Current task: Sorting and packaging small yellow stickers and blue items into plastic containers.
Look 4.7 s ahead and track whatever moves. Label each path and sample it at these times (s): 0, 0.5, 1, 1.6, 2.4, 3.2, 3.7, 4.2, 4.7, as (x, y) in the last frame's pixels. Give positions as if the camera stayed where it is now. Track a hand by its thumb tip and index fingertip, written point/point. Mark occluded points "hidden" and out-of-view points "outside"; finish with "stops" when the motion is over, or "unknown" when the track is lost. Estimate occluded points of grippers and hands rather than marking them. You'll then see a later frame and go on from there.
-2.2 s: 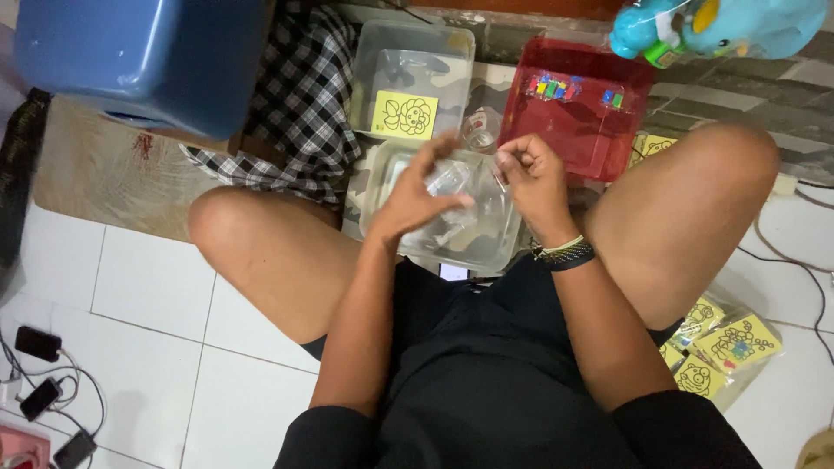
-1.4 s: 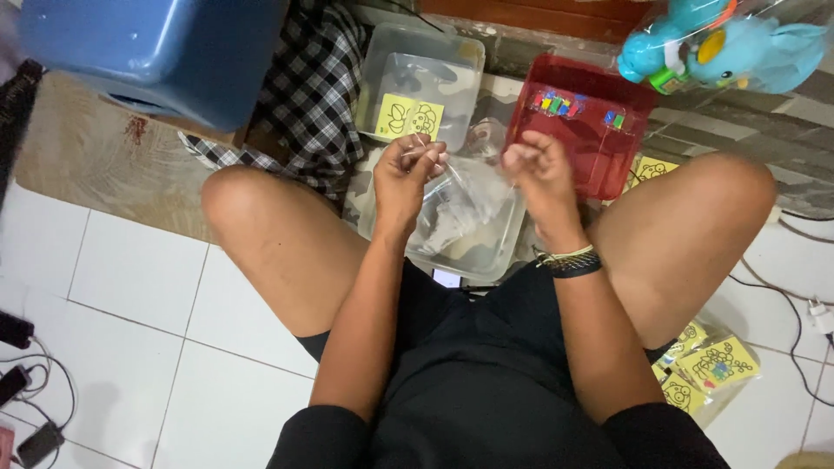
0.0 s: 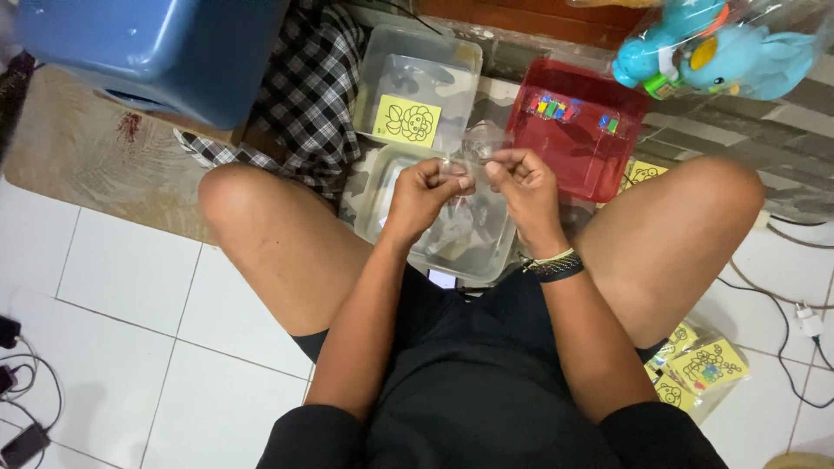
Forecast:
yellow flower picture card: (407, 121) (407, 121) (407, 121) (399, 124) (558, 109) (504, 150) (488, 162) (486, 173) (465, 182)
clear plastic sleeve: (469, 162) (475, 172) (376, 123) (353, 123) (478, 183) (464, 189) (473, 186) (474, 189) (464, 186)
left hand: (468, 183)/(465, 172) (460, 193)/(458, 179) (365, 133)/(358, 122) (358, 139)/(349, 129) (474, 189)/(472, 175) (468, 185)/(470, 173) (469, 185)/(470, 173) (464, 181)/(468, 172) (454, 171)/(456, 157)
right hand: (488, 165)/(495, 159) (467, 189)/(473, 178) (428, 123)/(425, 103) (426, 118)/(421, 104) (583, 107)/(598, 99) (525, 130)/(515, 118) (508, 140)/(512, 130) (497, 149)/(500, 142) (482, 181)/(479, 167)

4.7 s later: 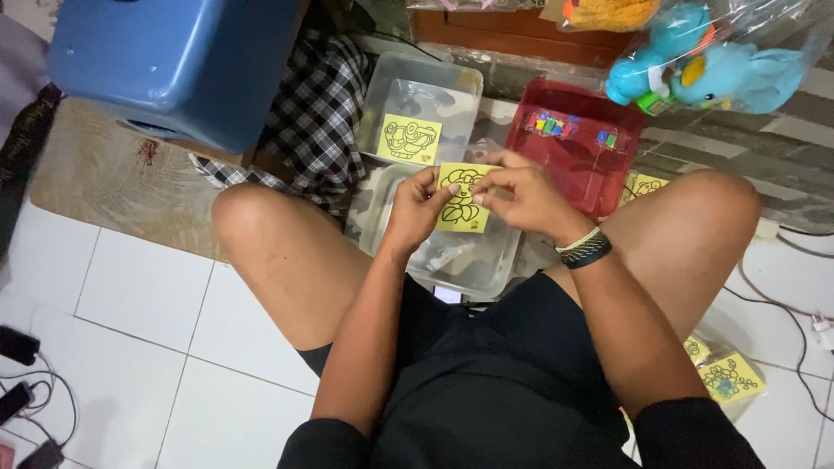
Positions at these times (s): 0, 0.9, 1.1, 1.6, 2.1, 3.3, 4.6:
yellow flower picture card: (464, 198) (461, 208) (454, 216) (431, 164) (409, 156) (461, 185) (473, 186)
clear plastic sleeve: (463, 202) (459, 209) (456, 211) (428, 146) (413, 139) (463, 179) (474, 176)
thin wooden toothpick: hidden hidden hidden hidden hidden (505, 137) (487, 161)
left hand: (453, 187)/(456, 175) (451, 187)/(455, 171) (452, 185)/(456, 171) (427, 174)/(424, 162) (415, 165)/(407, 160) (451, 194)/(449, 181) (468, 192)/(465, 182)
right hand: (480, 197)/(477, 183) (479, 196)/(478, 176) (477, 200)/(474, 185) (578, 121)/(573, 113) (488, 185)/(486, 173) (521, 133)/(522, 132) (498, 145)/(492, 136)

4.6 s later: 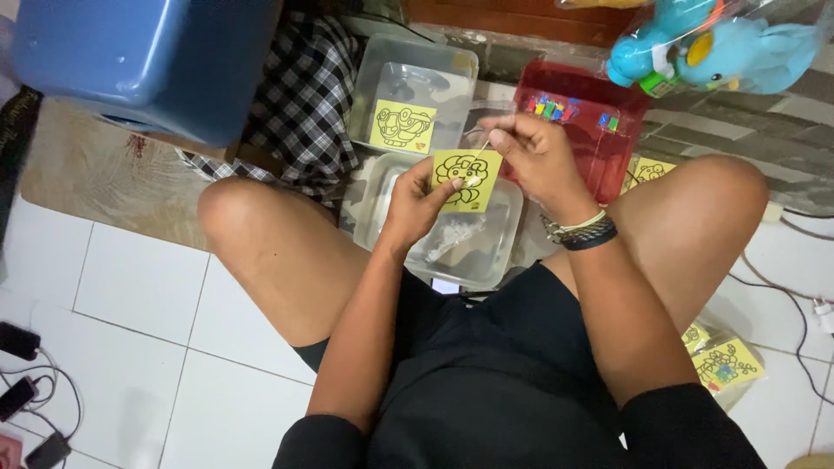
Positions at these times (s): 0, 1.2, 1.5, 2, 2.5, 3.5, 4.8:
yellow flower picture card: (465, 181) (466, 177) (530, 142) (447, 189) (453, 191) (439, 177) (449, 175)
clear plastic sleeve: (468, 167) (468, 159) (535, 125) (449, 173) (453, 177) (439, 160) (450, 160)
left hand: (462, 184)/(460, 174) (445, 165)/(428, 144) (437, 165)/(415, 166) (439, 170)/(434, 135) (453, 178)/(451, 146) (425, 170)/(412, 140) (435, 172)/(428, 143)
right hand: (492, 134)/(486, 125) (482, 136)/(480, 144) (560, 100)/(555, 105) (487, 141)/(497, 116) (470, 156)/(469, 145) (547, 140)/(545, 127) (578, 116)/(570, 109)

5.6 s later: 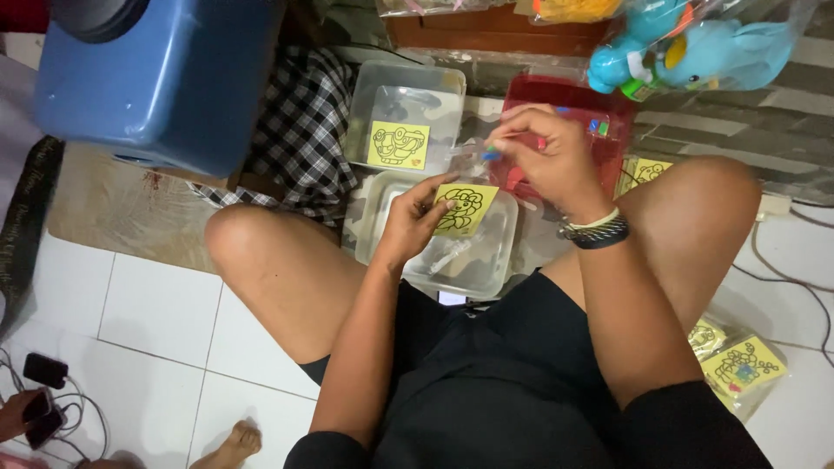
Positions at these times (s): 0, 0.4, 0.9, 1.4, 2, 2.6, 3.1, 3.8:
yellow flower picture card: (463, 208) (462, 207) (456, 204) (450, 194) (461, 188) (441, 192) stops
clear plastic sleeve: (465, 194) (464, 194) (457, 191) (453, 177) (461, 176) (440, 178) (445, 191) (447, 191)
strip of small colorful paint packets: (490, 156) (474, 176) (461, 190) (458, 206) (468, 201) (449, 204) (454, 204) (458, 204)
left hand: (448, 205)/(451, 176) (447, 200)/(448, 171) (443, 197)/(442, 168) (435, 190)/(433, 162) (445, 190)/(427, 149) (427, 182)/(424, 155) (427, 183)/(422, 165) (427, 184)/(425, 183)
right hand: (491, 147)/(496, 135) (474, 171)/(473, 163) (464, 165)/(467, 156) (479, 142)/(484, 103) (466, 146)/(470, 154) (453, 165)/(452, 135) (462, 171)/(458, 159) (466, 155)/(466, 156)

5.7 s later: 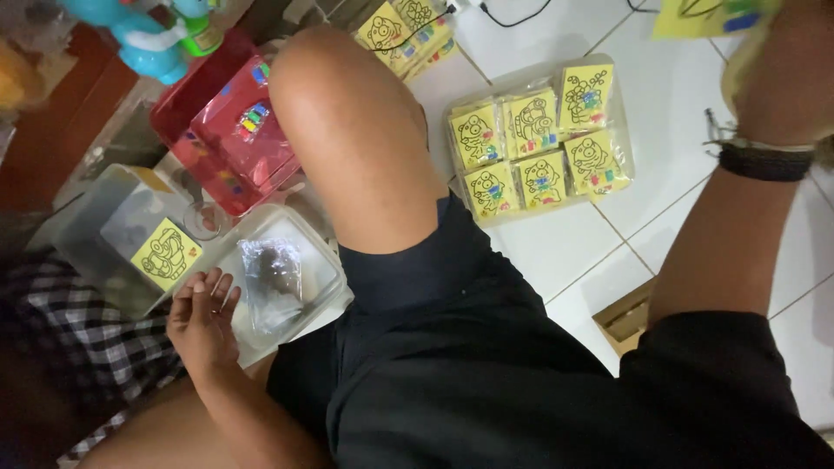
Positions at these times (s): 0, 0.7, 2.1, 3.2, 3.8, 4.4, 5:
yellow flower picture card: (704, 10) (560, 90) stops
clear plastic sleeve: (704, 10) (560, 90) stops
yellow car picture card: (167, 254) (167, 254) (167, 254) (167, 254) (119, 269) (137, 295) (159, 279)
strip of small colorful paint packets: (740, 14) (565, 109) stops
left hand: (198, 286)/(200, 277) (208, 297)/(211, 289) (264, 281)/(246, 278) (255, 283)/(264, 279) (144, 322)/(122, 325) (158, 313)/(87, 313) (160, 307)/(146, 299)
right hand: outside (617, 117)/(633, 95) outside (169, 254)/(147, 254) (114, 255)/(101, 246) (172, 332)/(131, 295) (154, 246)/(146, 253)

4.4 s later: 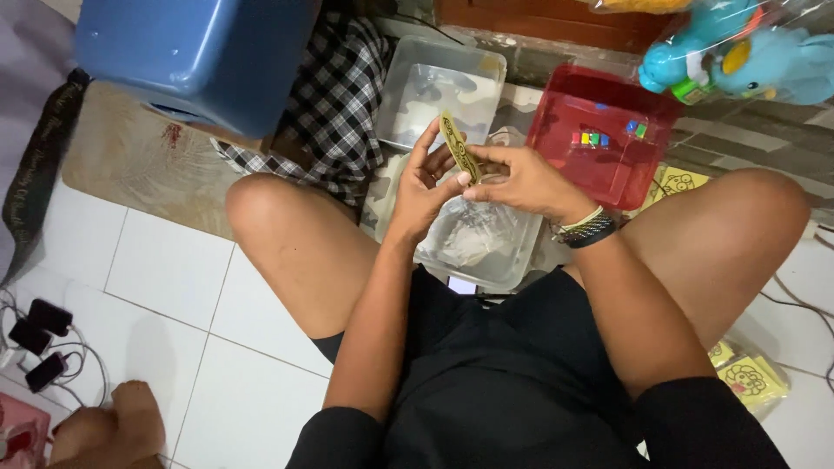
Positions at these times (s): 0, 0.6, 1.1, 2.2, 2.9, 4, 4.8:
yellow car picture card: (459, 147) (446, 145) (507, 137) (530, 111) (547, 117) (504, 142) (504, 139)
yellow fish picture card: hidden (443, 139) (438, 120) stops
clear plastic sleeve: hidden hidden hidden (473, 231) (480, 221) (482, 150) (472, 175)
left hand: (466, 177)/(437, 120) (436, 162)/(434, 147) (458, 151)/(470, 145) (471, 227)/(473, 207) (469, 225)/(471, 219) (473, 166)/(462, 157) (468, 154)/(456, 126)
right hand: (467, 199)/(468, 147) (519, 148)/(511, 145) (528, 147)/(537, 131) (563, 119)/(570, 116) (584, 119)/(591, 93) (527, 136)/(530, 134) (533, 131)/(537, 138)

